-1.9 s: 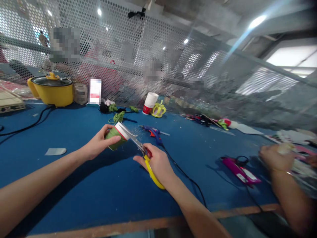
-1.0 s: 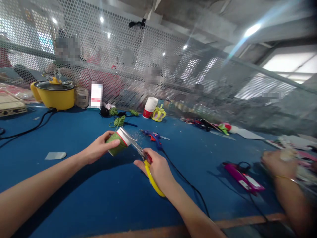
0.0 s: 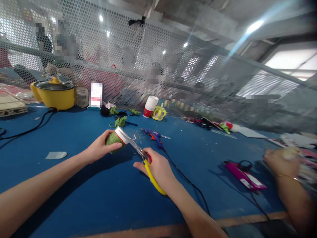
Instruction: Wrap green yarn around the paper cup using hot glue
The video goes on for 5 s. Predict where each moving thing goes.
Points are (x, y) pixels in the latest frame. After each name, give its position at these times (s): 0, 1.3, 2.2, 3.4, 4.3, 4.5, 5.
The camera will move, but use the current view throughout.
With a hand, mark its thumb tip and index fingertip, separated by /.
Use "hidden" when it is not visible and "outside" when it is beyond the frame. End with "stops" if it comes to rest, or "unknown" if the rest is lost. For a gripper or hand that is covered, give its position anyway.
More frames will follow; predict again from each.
left hand: (122, 144)/(119, 136) (122, 144)/(123, 139) (124, 147)/(120, 135) (118, 136)/(122, 137) (118, 137)/(122, 139) (122, 144)/(124, 139) (122, 142)/(121, 136)

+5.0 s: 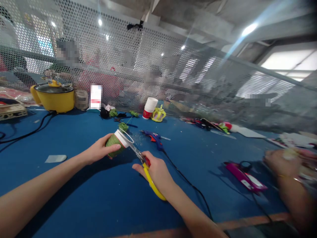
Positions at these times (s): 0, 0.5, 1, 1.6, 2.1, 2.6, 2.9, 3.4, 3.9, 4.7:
left hand: (121, 145)/(121, 138) (124, 149)/(122, 140) (123, 145)/(123, 142) (120, 143)/(120, 137) (125, 148)/(123, 144) (120, 141)/(122, 140) (123, 145)/(123, 146) (122, 145)/(122, 142) (121, 146)/(122, 140) (121, 148)/(121, 139)

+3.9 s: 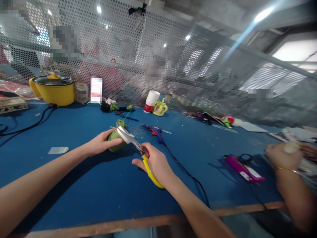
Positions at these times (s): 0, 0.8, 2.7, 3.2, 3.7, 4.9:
paper cup wrapped in green yarn: (118, 139) (118, 138) (112, 126) (117, 132) (111, 123) (124, 138)
scissors with red and yellow handles: (145, 157) (145, 158) (160, 160) stops
left hand: (122, 139)/(123, 133) (122, 140)/(122, 132) (110, 125)/(116, 122) (120, 141)/(122, 127) (108, 122)/(115, 120) (126, 151)/(127, 130)

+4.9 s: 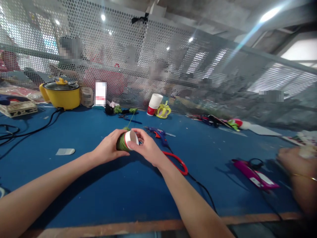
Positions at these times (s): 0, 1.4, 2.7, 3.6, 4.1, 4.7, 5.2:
paper cup wrapped in green yarn: (127, 141) (136, 130) (118, 162) (103, 113) (123, 126) (131, 135) (126, 136)
tangled green yarn: (127, 129) hidden (140, 137) (126, 152) (125, 141) hidden hidden
left hand: (130, 154)/(130, 133) (125, 135)/(125, 118) (119, 154)/(125, 152) (104, 119)/(98, 108) (120, 127)/(121, 123) (125, 146)/(128, 133) (127, 144)/(130, 129)
right hand: (128, 142)/(130, 131) (142, 134)/(145, 119) (149, 124)/(145, 125) (127, 154)/(130, 162) (128, 137)/(131, 139) (132, 133)/(134, 124) (123, 145)/(134, 122)

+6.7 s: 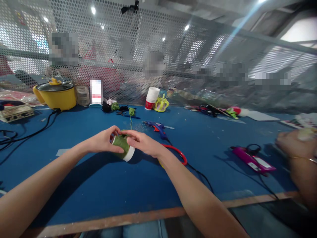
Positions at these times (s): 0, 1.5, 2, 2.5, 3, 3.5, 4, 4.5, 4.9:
paper cup wrapped in green yarn: (123, 147) (126, 154) (124, 146) (125, 145) (126, 147) (126, 147) (122, 139) stops
blue hot glue gun: (158, 128) hidden (153, 120) (142, 128) (143, 130) (143, 130) (149, 128) (147, 134) (147, 135)
left hand: (123, 150)/(121, 136) (124, 160)/(129, 145) (124, 148)/(127, 135) (128, 140)/(125, 138) (125, 139)/(124, 142) (125, 139)/(125, 140) (120, 147)/(123, 133) (119, 145)/(123, 131) (120, 144)/(122, 130)

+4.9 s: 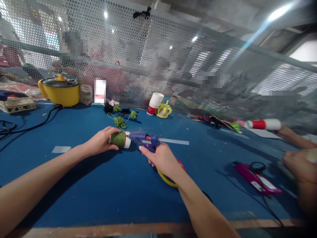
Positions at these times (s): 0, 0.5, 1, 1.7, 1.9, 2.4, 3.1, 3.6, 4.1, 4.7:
blue hot glue gun: (147, 140) (146, 142) (146, 140) (146, 142) (145, 143) (146, 142) (147, 139) (145, 144) (146, 140) (150, 132)
right hand: (140, 146)/(141, 149) (140, 149)/(141, 150) (141, 146)/(141, 147) (141, 149)/(142, 152) (141, 150)/(141, 154) (141, 148)/(142, 151) (141, 146)/(143, 151) (141, 151)/(142, 156) (141, 147)/(141, 149) (144, 136)/(147, 139)

